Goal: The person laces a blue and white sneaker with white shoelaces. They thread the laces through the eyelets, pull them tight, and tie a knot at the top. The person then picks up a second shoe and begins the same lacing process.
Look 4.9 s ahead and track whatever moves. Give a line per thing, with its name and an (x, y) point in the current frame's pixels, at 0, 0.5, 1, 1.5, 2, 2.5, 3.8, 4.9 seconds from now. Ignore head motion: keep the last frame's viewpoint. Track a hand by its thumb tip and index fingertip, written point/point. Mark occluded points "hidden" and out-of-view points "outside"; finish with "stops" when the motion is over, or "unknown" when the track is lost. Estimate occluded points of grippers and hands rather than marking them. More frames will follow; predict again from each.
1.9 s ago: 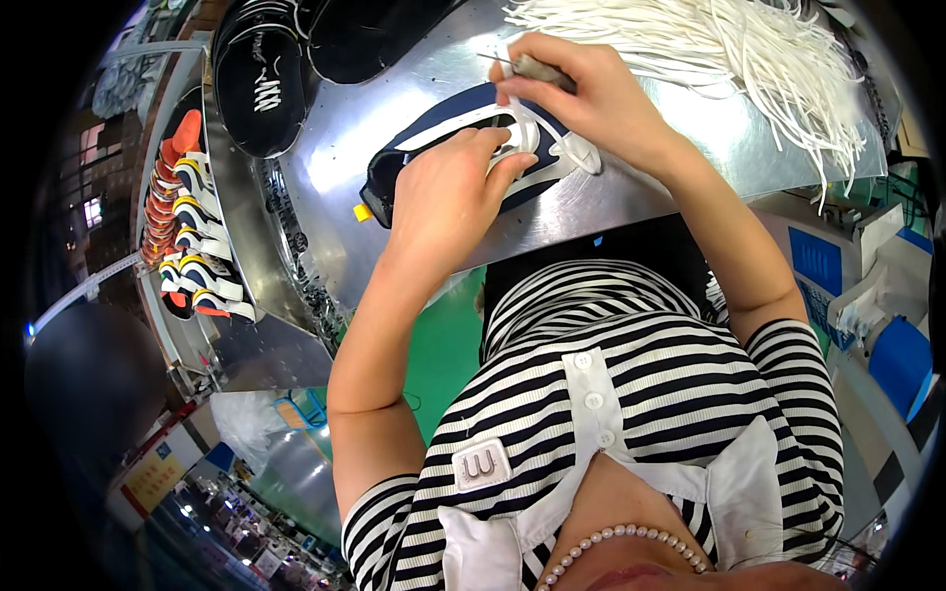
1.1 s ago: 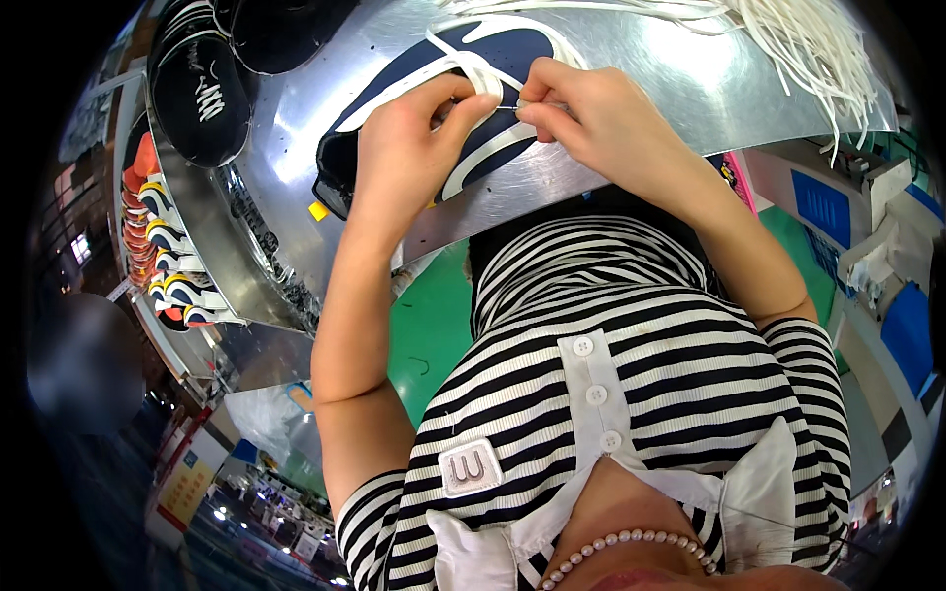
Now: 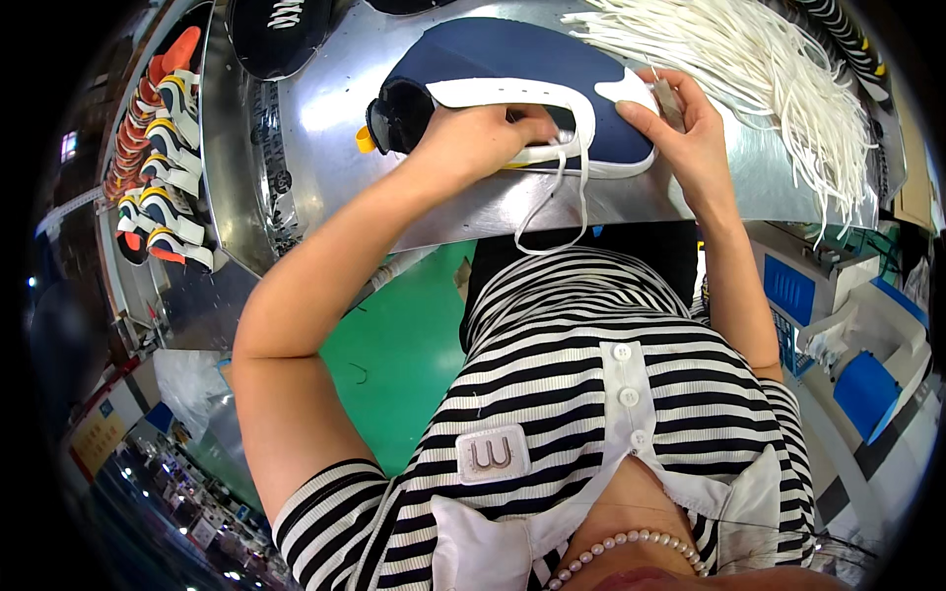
navy and white sneaker upper: (514, 92) (528, 87) (563, 98) (601, 84) (563, 96) (570, 97) (543, 126) (542, 116)
white shoelace: (569, 185) (572, 175) (503, 83) (631, 94) (605, 129) (622, 127) (672, 129) (588, 79)
lacing awl: (667, 100) (666, 112) (702, 129) (680, 85) (630, 93) (656, 121) (616, 66) (617, 72)
left hand: (545, 125)/(541, 119) (534, 92)/(525, 86) (344, 102)/(342, 97) (614, 78)/(593, 45) (607, 87)/(589, 88) (600, 100)/(586, 93) (491, 101)/(504, 71) (347, 53)/(335, 58)
right hand: (625, 100)/(638, 78) (623, 121)/(637, 95) (672, 128)/(683, 105) (647, 85)/(637, 67) (607, 96)/(625, 62) (646, 116)/(649, 116) (604, 78)/(617, 64) (609, 80)/(621, 67)

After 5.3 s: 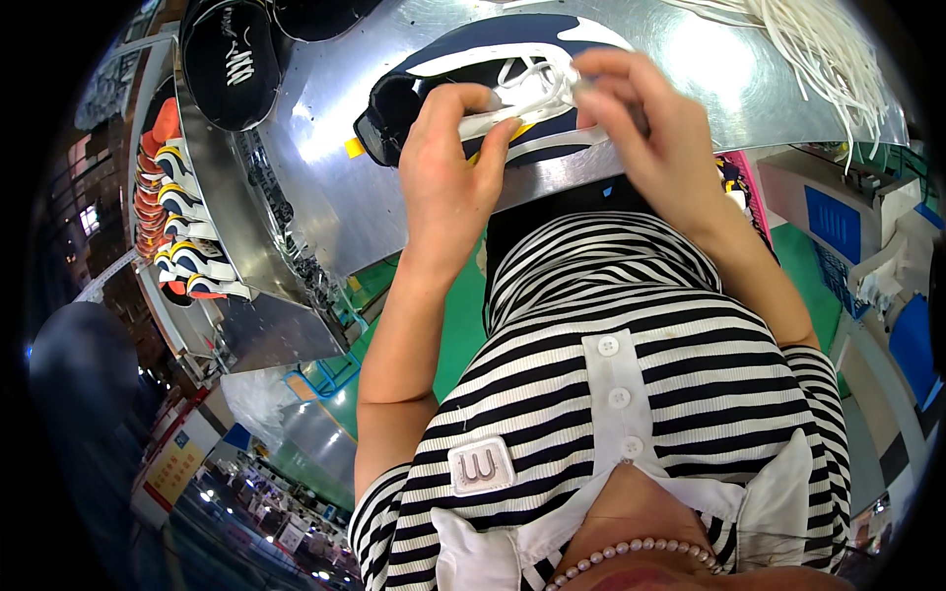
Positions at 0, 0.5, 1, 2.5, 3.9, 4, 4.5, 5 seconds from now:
navy and white sneaker upper: (491, 92) (493, 98) (501, 101) (494, 124) (511, 84) (505, 80) (496, 67) (472, 53)
white shoelace: (535, 89) (529, 89) (533, 92) (543, 123) (544, 94) (543, 85) (542, 69) (542, 70)
lacing awl: (609, 92) (577, 140) (562, 123) (557, 55) (637, 118) (617, 115) (597, 100) (622, 70)
left hand: (514, 125)/(490, 111) (520, 131)/(490, 114) (546, 149)/(534, 124) (534, 138)/(459, 83) (472, 87)/(437, 58) (485, 93)/(453, 53) (537, 105)/(514, 83) (534, 102)/(508, 79)
right hand: (581, 97)/(583, 65) (570, 145)/(578, 123) (548, 133)/(564, 118) (511, 84)/(506, 78) (599, 137)/(623, 116) (591, 137)/(611, 121) (573, 106)/(582, 94) (570, 83)/(578, 79)

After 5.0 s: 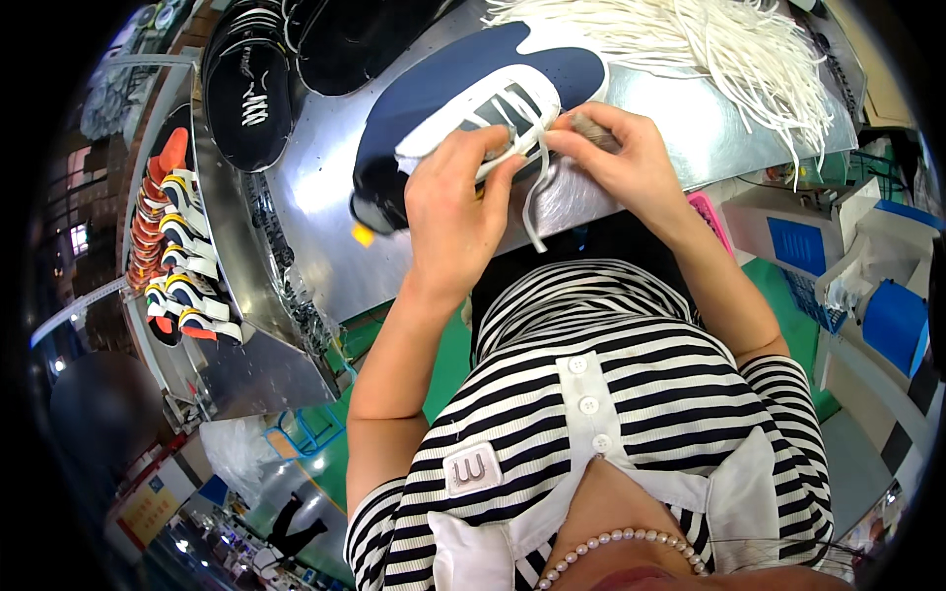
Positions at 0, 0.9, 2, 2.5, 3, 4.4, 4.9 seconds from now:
navy and white sneaker upper: (473, 118) (482, 143) (492, 150) (482, 162) (505, 151) (468, 171) (487, 170)
white shoelace: (526, 133) (521, 130) (525, 151) (519, 183) (536, 157) (495, 185) (525, 172)
lacing awl: (590, 130) (545, 94) (570, 173) (514, 143) hidden (484, 152) (555, 124)
left hand: (521, 160)/(501, 141) (516, 163)/(496, 147) (522, 181)/(504, 179) (511, 189)/(501, 186) (528, 204)/(517, 187) (477, 172)/(472, 147) (495, 170)/(464, 138)
right hand: (549, 143)/(554, 140) (521, 111)/(523, 93) (560, 180)/(568, 164) (522, 161)/(517, 143) outside (500, 161)/(503, 130) (542, 137)/(539, 115)

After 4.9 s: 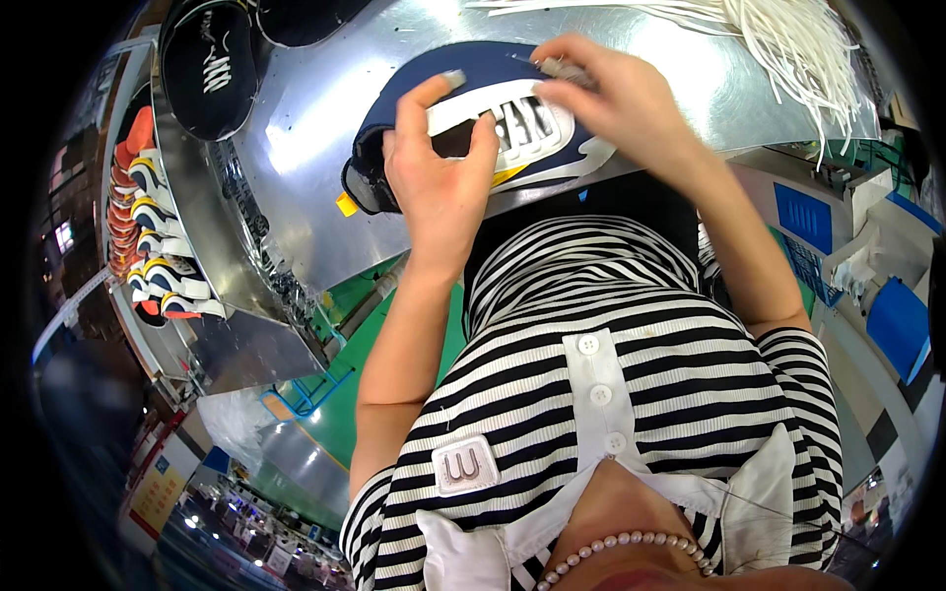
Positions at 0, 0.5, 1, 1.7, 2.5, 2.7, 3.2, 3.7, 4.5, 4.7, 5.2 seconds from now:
navy and white sneaker upper: (480, 121) (492, 115) (504, 101) (493, 114) (499, 110) (501, 111) (504, 127) (491, 154) (207, 100) (218, 91) (218, 91)
white shoelace: (525, 124) (511, 139) (515, 104) (516, 106) (523, 102) (527, 101) (529, 119) (518, 150) (211, 86) stops
lacing awl: (562, 69) (534, 125) (542, 191) (573, 132) (569, 160) (562, 154) (602, 69) (603, 89) (621, 72) (633, 51) outside
navy and white sneaker upper: hidden hidden hidden hidden hidden hidden hidden outside outside outside (356, 27)
stack of nested sneaker uppers: (307, 18) (307, 18) (307, 18) (307, 18) (307, 18) (307, 18) (307, 18) (307, 18) (307, 18) (307, 18) outside
left hand: (489, 122)/(452, 86) (504, 131)/(469, 82) (480, 70)/(461, 58) (498, 157)/(481, 134) (515, 148)/(491, 131) (518, 154)/(500, 138) (526, 168)/(510, 148) (450, 249)/(394, 229) (270, 24)/(230, 27) outside unknown
right hand: (546, 84)/(542, 59) (527, 135)/(510, 113) (517, 188)/(504, 181) (522, 140)/(534, 138) (558, 167)/(571, 155) (553, 160)/(566, 154) (578, 79)/(586, 56) (585, 95)/(590, 71) (605, 78)/(611, 61) (609, 47)/(616, 34) outside

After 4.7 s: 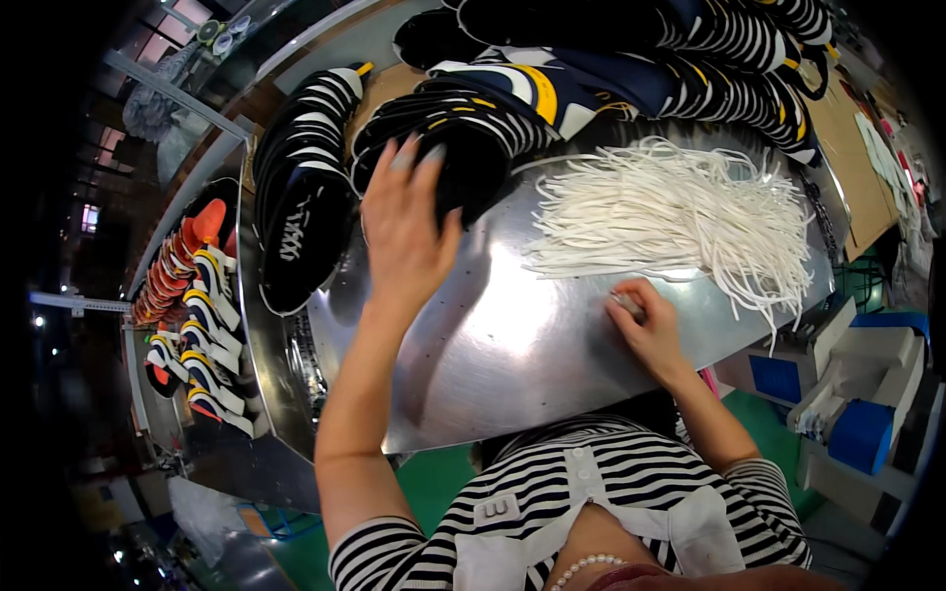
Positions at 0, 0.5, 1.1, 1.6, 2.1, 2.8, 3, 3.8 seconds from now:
lacing awl: (627, 304) (552, 195) (593, 182) (660, 164) (634, 266) (601, 358) (561, 310) (560, 353)
navy and white sneaker upper: (461, 174) (429, 254) (459, 266) (417, 288) (406, 245) (475, 344) (471, 359) (490, 351)
white shoelace: hidden (541, 189) (532, 175) (620, 133) (863, 341) (568, 372) (544, 352) (534, 341)
stack of nested sneaker uppers: (455, 126) (452, 180) (447, 172) (409, 203) (415, 299) stops
left hand: (451, 210)/(438, 153) (439, 147)/(458, 99) (424, 143)/(443, 98) (462, 226)/(479, 215) (473, 171)/(443, 175) (408, 396)/(396, 373) (421, 392)/(407, 373) (513, 340)/(520, 326)
right hand: (611, 302)/(617, 290) (563, 204)/(550, 187) (535, 197)/(530, 189) (628, 174)/(621, 166) (928, 398)/(935, 343) (578, 372)/(563, 363) (534, 326)/(526, 327) (538, 356)/(546, 354)

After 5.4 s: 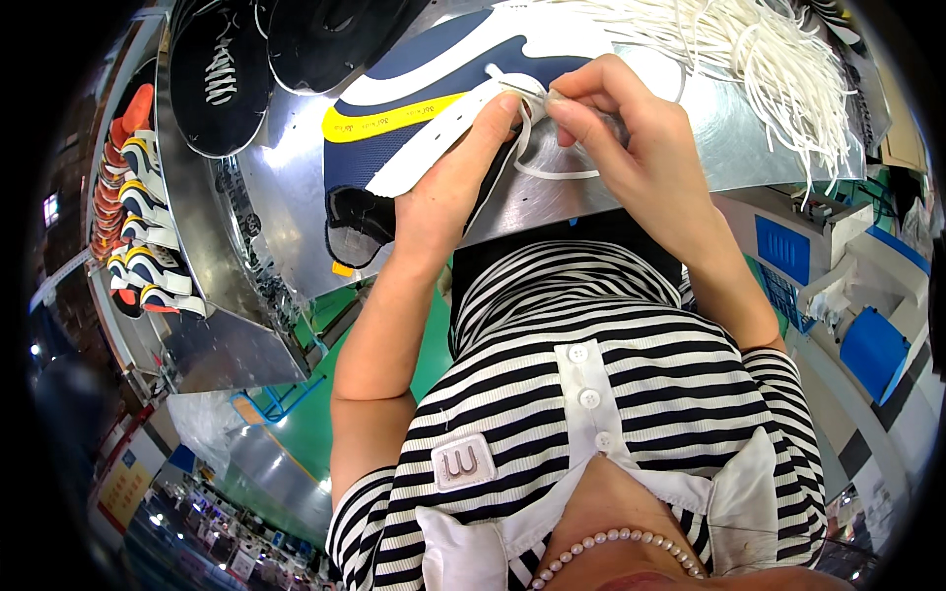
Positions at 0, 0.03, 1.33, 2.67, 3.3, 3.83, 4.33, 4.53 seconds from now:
lacing awl: (576, 106) (574, 105) (582, 110) (564, 111) (543, 109) (626, 60) (560, 122) (551, 132)
navy and white sneaker upper: (451, 111) (451, 111) (442, 118) (444, 115) (435, 157) (466, 111) (446, 98) (458, 70)
white shoelace: (526, 151) (527, 151) (525, 165) (557, 178) (534, 172) (536, 182) (516, 105) (493, 100)
left hand: (508, 105)/(509, 92) (508, 105)/(510, 92) (510, 108)/(508, 90) (504, 100)/(513, 94) (497, 130)/(491, 99) (489, 96)/(492, 98) (502, 145)/(501, 125) (473, 126)/(465, 103)
right hand: (551, 109)/(563, 99) (551, 107)/(563, 99) (556, 110)/(567, 100) (522, 119)/(538, 124) (540, 112)/(550, 105) (565, 79)/(579, 48) (525, 122)/(535, 120) (528, 151)/(528, 144)

